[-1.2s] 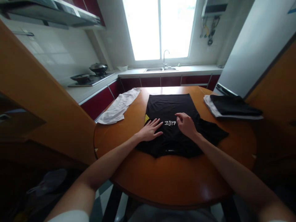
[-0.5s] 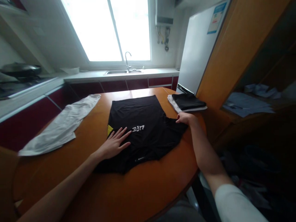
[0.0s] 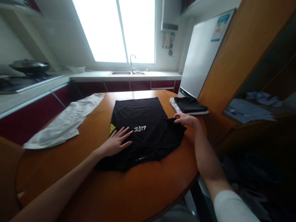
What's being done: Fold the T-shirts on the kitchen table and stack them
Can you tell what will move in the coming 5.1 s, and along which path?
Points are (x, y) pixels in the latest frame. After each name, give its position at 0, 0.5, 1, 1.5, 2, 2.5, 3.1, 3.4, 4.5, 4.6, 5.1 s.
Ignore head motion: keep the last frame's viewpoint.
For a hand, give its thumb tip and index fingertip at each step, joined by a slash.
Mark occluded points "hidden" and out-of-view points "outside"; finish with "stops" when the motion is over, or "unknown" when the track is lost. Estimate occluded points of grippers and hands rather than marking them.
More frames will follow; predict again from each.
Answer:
left hand: (131, 142)/(133, 131) (131, 142)/(133, 130) (153, 141)/(158, 139) (154, 139)/(156, 140) (154, 122)/(153, 122) (157, 124)/(158, 120) (123, 123)/(124, 119) (124, 132)/(126, 126) (128, 133)/(125, 126) (128, 133)/(125, 125) (132, 136)/(132, 127)
right hand: (174, 122)/(174, 120) (171, 114)/(169, 112) (159, 122)/(160, 120) (172, 113)/(169, 113) (163, 118)/(161, 115) (162, 117)/(162, 113) (158, 118)/(157, 114) (152, 124)/(153, 119) (151, 125)/(155, 119) (150, 125)/(154, 118) (147, 127)/(148, 120)

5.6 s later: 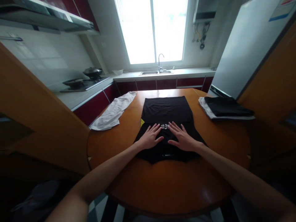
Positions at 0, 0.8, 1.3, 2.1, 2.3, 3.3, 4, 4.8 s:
black T-shirt with yellow and white print: (167, 125) (167, 125) (167, 125) (167, 127) (167, 127) (167, 132) (166, 124) (166, 121)
right hand: (169, 141)/(167, 126) (174, 158)/(170, 134) (183, 147)/(179, 143) (207, 152)/(202, 152) (210, 151)/(204, 153) (210, 158)/(205, 161) (193, 119)/(193, 121) (189, 114)/(188, 115)

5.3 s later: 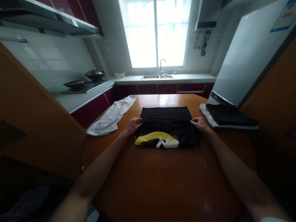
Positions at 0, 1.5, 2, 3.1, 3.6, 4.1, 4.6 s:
left hand: (143, 123)/(142, 121) (158, 132)/(158, 127) (161, 134)/(159, 125) (158, 131)/(156, 124) (152, 130)/(150, 124) (138, 124)/(138, 124) (141, 127)/(138, 127)
right hand: (191, 121)/(190, 122) (177, 129)/(176, 123) (174, 130)/(179, 124) (176, 129)/(179, 122) (183, 129)/(187, 123) (190, 123)/(192, 122) (192, 124)/(192, 124)

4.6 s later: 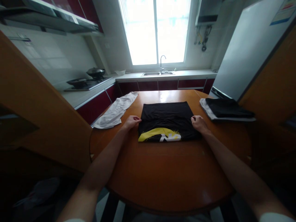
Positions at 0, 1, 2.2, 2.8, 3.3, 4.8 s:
black T-shirt with yellow and white print: (167, 122) (168, 122) (168, 122) (167, 127) (168, 139) (167, 135)
left hand: (143, 120)/(141, 121) (156, 126)/(156, 121) (142, 143)/(143, 140) (132, 145)/(134, 145) (127, 127)/(128, 127) (167, 136)/(166, 127)
right hand: (192, 117)/(192, 118) (182, 122)/(183, 117) (197, 139)/(197, 136) (205, 143)/(204, 144) (205, 123)/(205, 126) (168, 131)/(169, 124)

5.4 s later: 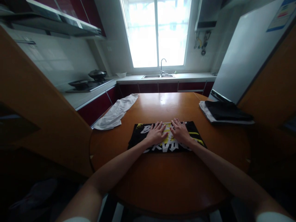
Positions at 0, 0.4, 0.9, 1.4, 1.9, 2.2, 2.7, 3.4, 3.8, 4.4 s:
black T-shirt with yellow and white print: (167, 137) (167, 137) (165, 136) (166, 137) (165, 137) (162, 136) (164, 136) (166, 135) (164, 136) (159, 137)
left hand: (168, 133)/(166, 125) (168, 133)/(166, 125) (168, 132)/(166, 124) (160, 127)/(157, 121) (154, 124)/(151, 119) (143, 121)/(140, 117) (169, 135)/(168, 127) (170, 140)/(170, 130) (172, 131)/(173, 124) (168, 129)/(171, 125)
right hand: (171, 128)/(172, 121) (174, 127)/(176, 120) (178, 126)/(182, 121) unknown

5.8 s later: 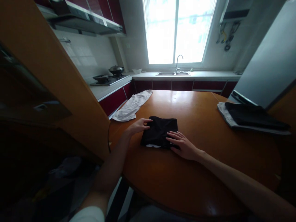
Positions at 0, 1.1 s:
left hand: (152, 128)/(153, 120) (159, 123)/(159, 117)
right hand: (172, 148)/(165, 139) (170, 157)/(161, 144)

